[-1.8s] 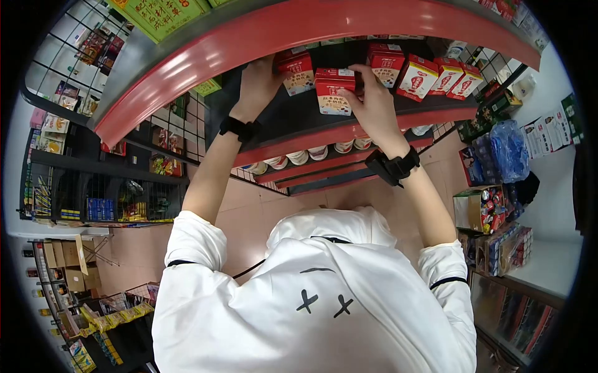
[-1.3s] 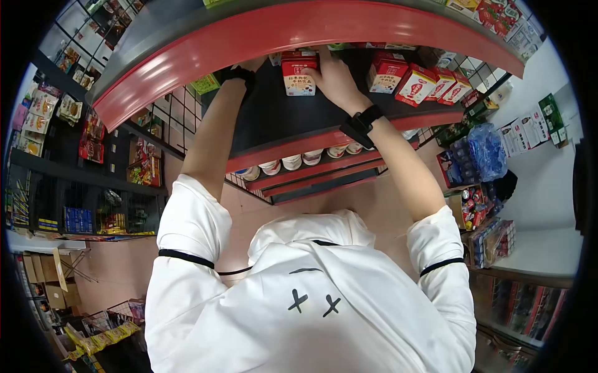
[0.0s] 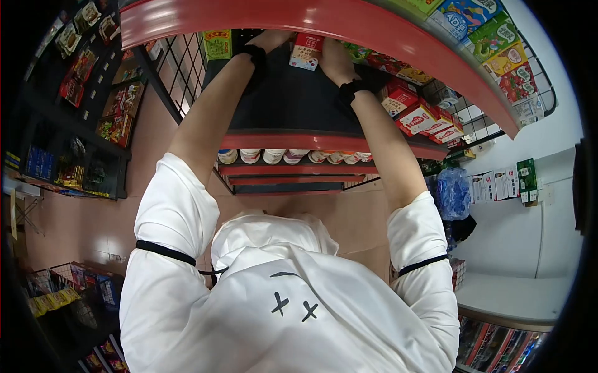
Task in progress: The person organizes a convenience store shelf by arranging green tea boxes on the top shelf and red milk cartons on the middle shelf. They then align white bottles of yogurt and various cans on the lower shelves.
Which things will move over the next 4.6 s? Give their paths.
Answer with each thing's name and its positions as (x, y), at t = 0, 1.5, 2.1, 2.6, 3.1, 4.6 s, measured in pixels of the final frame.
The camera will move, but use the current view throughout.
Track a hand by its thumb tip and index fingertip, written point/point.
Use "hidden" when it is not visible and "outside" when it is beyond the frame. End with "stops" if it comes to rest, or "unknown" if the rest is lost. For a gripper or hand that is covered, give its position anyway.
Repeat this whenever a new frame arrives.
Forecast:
red and cream milk carton: (397, 97) (397, 97) (397, 97) (394, 97) (378, 86) (304, 56)
left hand: (301, 24)/(298, 21) (322, 38)/(320, 24) (305, 122)/(305, 87) (319, 141)/(323, 119) (305, 142)/(305, 121) (397, 139)/(409, 108)
right hand: (314, 51)/(324, 37) (313, 45)/(323, 19) (326, 76)/(331, 55) (406, 102)/(412, 76) (385, 89)/(385, 62) (425, 121)/(429, 102)

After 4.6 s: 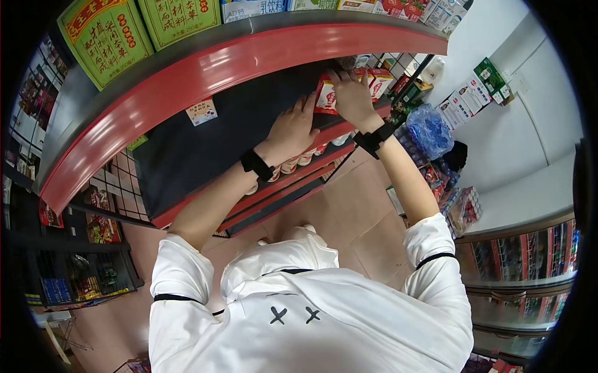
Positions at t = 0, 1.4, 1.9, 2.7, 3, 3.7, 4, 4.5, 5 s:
red, white and yellow milk carton: (328, 95) (224, 122) (233, 112) (244, 104) stops
bunch of green herbal tea cartons: (137, 143) (137, 143) (137, 143) (119, 143) (111, 143) (120, 140) (129, 139) (120, 159) (127, 185)
left hand: (315, 130)/(311, 93) (196, 161)/(183, 141) (168, 166)/(142, 151) (136, 146)/(122, 134) (134, 158)/(117, 146) (143, 153)/(121, 141) (144, 149)/(124, 140) (146, 174)/(127, 161) (149, 201)/(124, 187)
right hand: (339, 92)/(334, 72) (219, 127)/(201, 108) (199, 123)/(185, 93) (127, 144)/(120, 126) (130, 146)/(120, 134) (135, 115)/(127, 105) (127, 112)/(123, 97) (127, 149)/(120, 134) (134, 175)/(121, 168)

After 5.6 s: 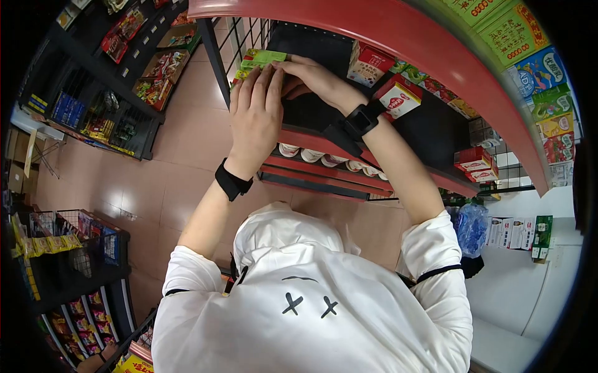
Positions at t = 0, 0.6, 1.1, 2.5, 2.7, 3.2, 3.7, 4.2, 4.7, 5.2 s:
red, white and yellow milk carton: (398, 97) (398, 97) (398, 97) (295, 101) stops
red, white and yellow milk carton: (473, 159) (473, 159) (473, 159) (473, 159) (473, 159) (473, 159) (470, 159) (435, 137) (356, 84) (345, 90)
bunch of green herbal tea cartons: (257, 65) (257, 66) (266, 72) (261, 65) (264, 65) (259, 79) stops
left hand: (276, 97)/(279, 67) (278, 93)/(280, 67) (277, 94)/(280, 69) (292, 100)/(286, 68) (296, 95)/(296, 70) (296, 94)/(296, 70) (355, 119)/(370, 101) (414, 138)/(436, 117) (337, 91)/(340, 68) (329, 86)/(323, 60)
right hand: (276, 61)/(267, 62) (278, 58)/(265, 67) (364, 79)/(377, 57) (305, 115)/(308, 83) (308, 117)/(313, 81) (467, 155)/(475, 140) (480, 165)/(488, 151) (438, 141)/(449, 123) (352, 95)/(356, 70) (332, 77)/(326, 60)

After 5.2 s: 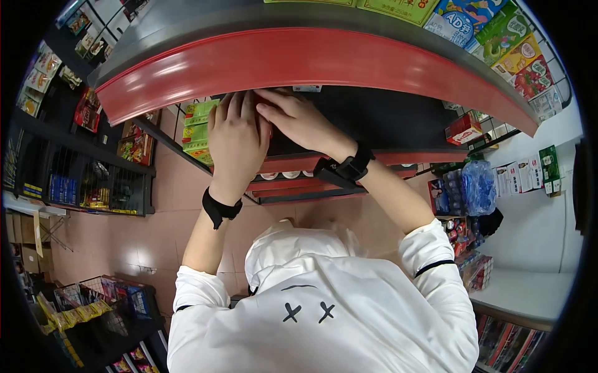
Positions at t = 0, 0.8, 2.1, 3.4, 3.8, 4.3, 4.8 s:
red, white and yellow milk carton: (285, 109) (269, 129) (251, 112) stops
red, white and yellow milk carton: (463, 129) (463, 129) (477, 137) (250, 97) (247, 99) (246, 94) (237, 93)
left hand: (263, 115)/(251, 92) (257, 116)/(251, 96) (469, 141)/(471, 122) (248, 97)/(252, 86) (253, 119)/(239, 87) (249, 120)/(237, 89) (244, 117)/(231, 90)
right hand: (261, 107)/(255, 90) (277, 118)/(263, 101) (466, 144)/(480, 124) (256, 83)/(259, 77) (250, 88)/(248, 76) (252, 89)/(247, 74) (333, 64)/(336, 42)

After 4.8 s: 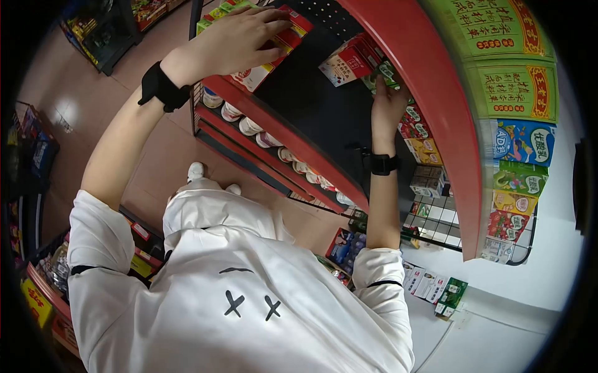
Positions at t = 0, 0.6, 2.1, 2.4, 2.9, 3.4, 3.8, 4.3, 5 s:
red and cream milk carton: (370, 48) (370, 48) (370, 48) (370, 48) (370, 48) (370, 48) (370, 48) (359, 48) (336, 46)
red and cream milk carton: (358, 54) (358, 54) (358, 54) (353, 56) (353, 64) (319, 75) (318, 72) (319, 68) (324, 66)
red and cream milk carton: (344, 66) (349, 65) (285, 96) (284, 88) stops
left hand: (275, 45)/(288, 18) (310, 33)/(323, 17) (296, 93)/(309, 72) (315, 70)/(331, 48) (340, 53)/(364, 40) (305, 61)/(326, 56) (308, 65)/(313, 53) (303, 62)/(315, 52) (322, 48)/(345, 28)
right hand: (373, 79)/(390, 68) (351, 71)/(372, 55) (363, 68)/(372, 57) (351, 65)/(377, 48) (352, 68)/(377, 54) (320, 85)/(329, 64) (341, 78)/(343, 57) (355, 54)/(387, 38) (329, 48)/(345, 38)

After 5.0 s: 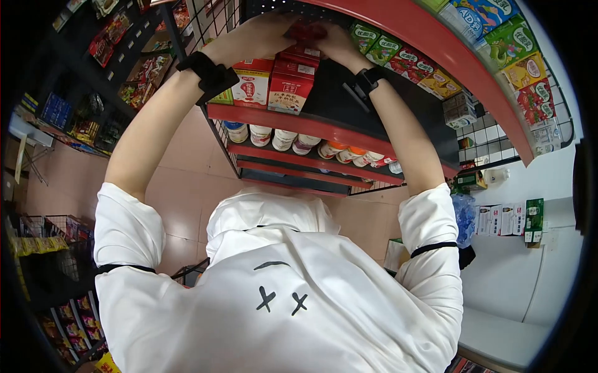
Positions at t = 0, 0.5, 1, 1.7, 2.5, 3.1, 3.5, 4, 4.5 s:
red and cream milk carton: (306, 34) (310, 51) (311, 45) (305, 39) stops
green yogurt drink carton: (363, 37) (363, 37) (363, 37) (370, 48) (384, 119) (402, 121) (406, 114) (399, 104) (399, 104)
green yogurt drink carton: (383, 49) (383, 49) (383, 49) (383, 49) (383, 49) (383, 49) (382, 52) (378, 49) (310, 52)
left hand: (296, 41)/(303, 17) (290, 65)/(300, 44) (298, 61)/(302, 39) (298, 60)/(298, 40) (323, 88)/(336, 63) (329, 104)/(349, 73) (347, 103)/(344, 75) (346, 95)/(344, 74) (347, 94)/(342, 74)
right hand: (304, 40)/(312, 25) (303, 42)/(301, 35) (303, 39)/(299, 34) (347, 35)/(348, 25) (331, 94)/(341, 74) (349, 91)/(350, 62) (390, 48)/(391, 41) (397, 41)/(394, 36) (335, 60)/(340, 46)

